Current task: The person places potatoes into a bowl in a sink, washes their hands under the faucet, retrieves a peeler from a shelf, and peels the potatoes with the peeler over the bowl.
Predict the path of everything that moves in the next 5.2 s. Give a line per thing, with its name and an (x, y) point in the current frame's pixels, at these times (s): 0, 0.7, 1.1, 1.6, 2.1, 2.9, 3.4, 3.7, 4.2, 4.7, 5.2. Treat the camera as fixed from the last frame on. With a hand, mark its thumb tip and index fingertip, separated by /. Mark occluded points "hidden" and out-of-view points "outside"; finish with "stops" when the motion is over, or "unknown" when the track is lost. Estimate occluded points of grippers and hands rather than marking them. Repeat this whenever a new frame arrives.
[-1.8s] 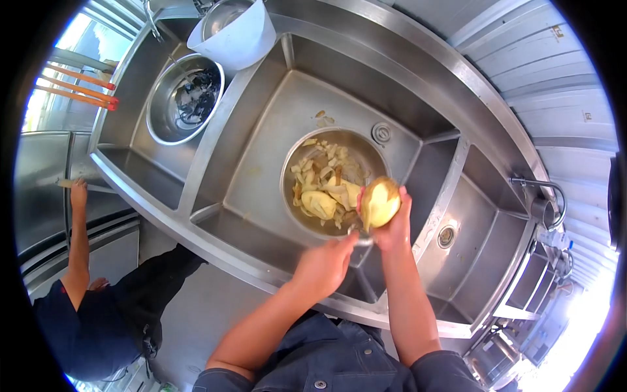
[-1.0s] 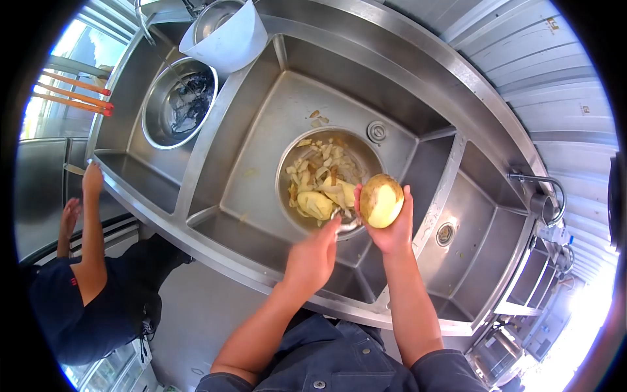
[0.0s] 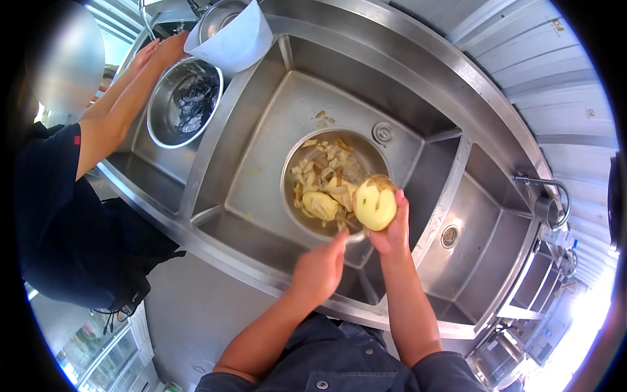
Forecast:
metal peeler: (351, 235) (351, 209) (343, 201) (343, 212) (346, 214) (346, 225) (348, 244) (354, 223) (352, 216) (350, 212) (355, 214)
left hand: (341, 247)/(346, 226) (339, 231)/(343, 208) (330, 221)/(332, 199) (333, 231)/(334, 207) (337, 234)/(337, 212) (338, 241)/(339, 218) (341, 257)/(346, 238) (343, 236)/(347, 217) (345, 239)/(347, 220) (336, 229)/(341, 208) (343, 236)/(350, 212)
right hand: (401, 191)/(377, 182) (388, 188)/(367, 181) (390, 195)/(366, 185) (392, 196)/(370, 186) (395, 198)/(372, 189) (397, 200)/(375, 191) (400, 195)/(379, 185) (400, 193)/(377, 182) (397, 194)/(380, 183) (405, 199)/(361, 185) (396, 189)/(373, 181)

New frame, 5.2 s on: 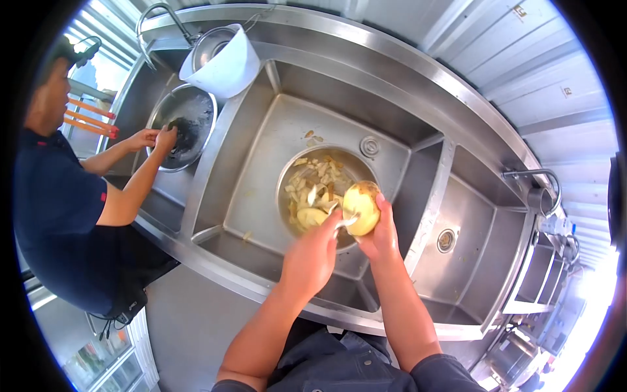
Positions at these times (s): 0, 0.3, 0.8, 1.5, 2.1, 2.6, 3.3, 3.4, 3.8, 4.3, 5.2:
large yellow potato: (362, 208) (367, 207) (369, 207) (363, 209) (370, 205) (376, 207) (379, 205) (374, 205) (367, 207) (369, 208) (363, 200)
metal peeler: (343, 220) (346, 241) (334, 229) (330, 228) (346, 233) (321, 224) (322, 222) (324, 221) (333, 212) (330, 216) (337, 214)
left hand: (334, 241)/(338, 218) (333, 252)/(340, 234) (326, 242)/(327, 225) (326, 246)/(328, 227) (333, 245)/(336, 228) (313, 238)/(315, 221) (314, 236)/(316, 218) (315, 236)/(317, 218) (322, 228)/(325, 209) (321, 232)/(324, 213) (332, 231)/(334, 211)
right hand: (381, 194)/(359, 189) (386, 194)/(367, 190) (393, 193)/(367, 187) (381, 198)/(362, 192) (383, 202)/(369, 190) (405, 195)/(374, 191) (401, 195)/(374, 190) (396, 195)/(372, 190) (386, 198)/(365, 192) (390, 197)/(366, 189) (382, 190)/(365, 186)

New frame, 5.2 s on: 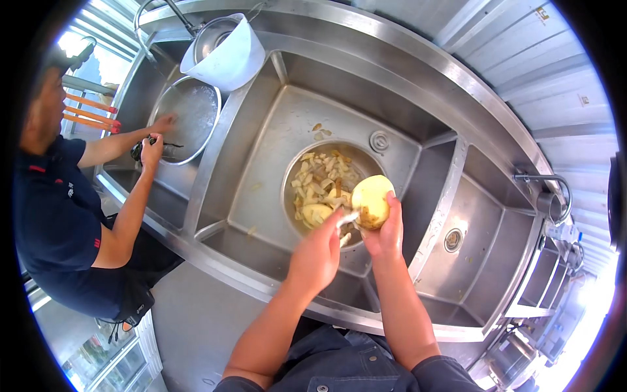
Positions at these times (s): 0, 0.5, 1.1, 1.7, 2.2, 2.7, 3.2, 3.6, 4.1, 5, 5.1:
large yellow potato: (372, 202) (373, 202) (372, 209) (378, 212) (377, 214) (373, 204) (378, 203) (377, 211) (380, 214) (381, 206) (381, 203)
metal peeler: (345, 218) (354, 204) (341, 211) (341, 213) (346, 215) (355, 241) (354, 245) (366, 208) (369, 214) (365, 247) (357, 239)
left hand: (340, 235)/(342, 214) (339, 224)/(342, 202) (332, 229)/(332, 210) (331, 232)/(332, 211) (337, 235)/(337, 212) (343, 254)/(346, 234) (345, 260)/(349, 240) (353, 233)/(358, 214) (358, 236)/(362, 215) (352, 258)/(358, 236) (347, 256)/(353, 236)
right hand: (392, 193)/(375, 187) (394, 193)/(374, 186) (401, 196)/(370, 188) (412, 202)/(376, 192) (407, 203)/(369, 191) (390, 196)/(369, 189) (403, 193)/(379, 186) (407, 196)/(379, 182) (406, 203)/(382, 184) (399, 198)/(376, 194) (401, 196)/(380, 190)

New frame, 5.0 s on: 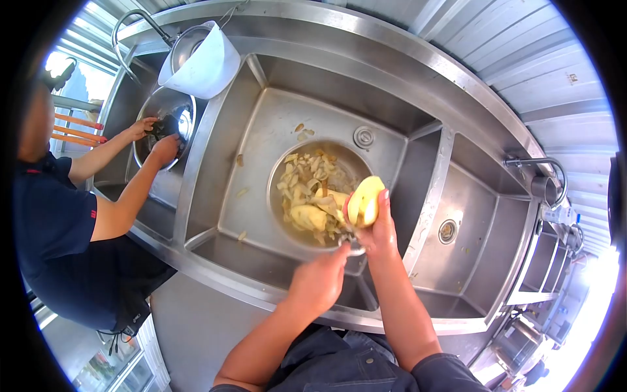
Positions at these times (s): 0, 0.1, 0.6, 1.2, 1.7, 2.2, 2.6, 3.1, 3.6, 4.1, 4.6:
large yellow potato: (365, 202) (365, 199) (364, 203) (367, 201) (375, 193) (373, 196) (367, 201) (372, 202) (360, 211) (366, 205) (374, 205)
metal peeler: (350, 246) (340, 238) (339, 207) (340, 220) (312, 223) (318, 224) (343, 223) (337, 234) (352, 218) (357, 214) (347, 219)
left hand: (337, 258)/(341, 235) (332, 256)/(336, 235) (330, 236)/(335, 213) (334, 238)/(337, 217) (308, 234)/(308, 220) (308, 241)/(312, 221) (332, 250)/(341, 226) (329, 253)/(332, 232) (333, 246)/(341, 222) (345, 247)/(353, 219) (333, 236)/(339, 216)
right hand: (383, 193)/(360, 190) (385, 191)/(364, 186) (382, 195)/(365, 189) (380, 190)/(373, 189) (404, 192)/(379, 181) (412, 184)/(377, 166) (392, 194)/(362, 182) (401, 192)/(372, 180) (388, 196)/(354, 190) (392, 193)/(366, 187) (402, 198)/(372, 185)

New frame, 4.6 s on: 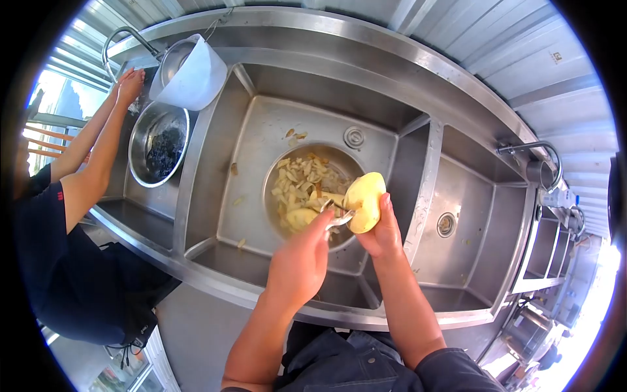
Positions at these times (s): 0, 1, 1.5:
large yellow potato: (364, 202) (368, 186) (368, 190)
metal peeler: (336, 216) (347, 221) (337, 196)
left hand: (324, 234)/(328, 214) (336, 237)/(339, 215) (333, 225)/(337, 201)
right hand: (392, 192)/(362, 182) (390, 172)/(367, 168) (388, 176)/(370, 171)

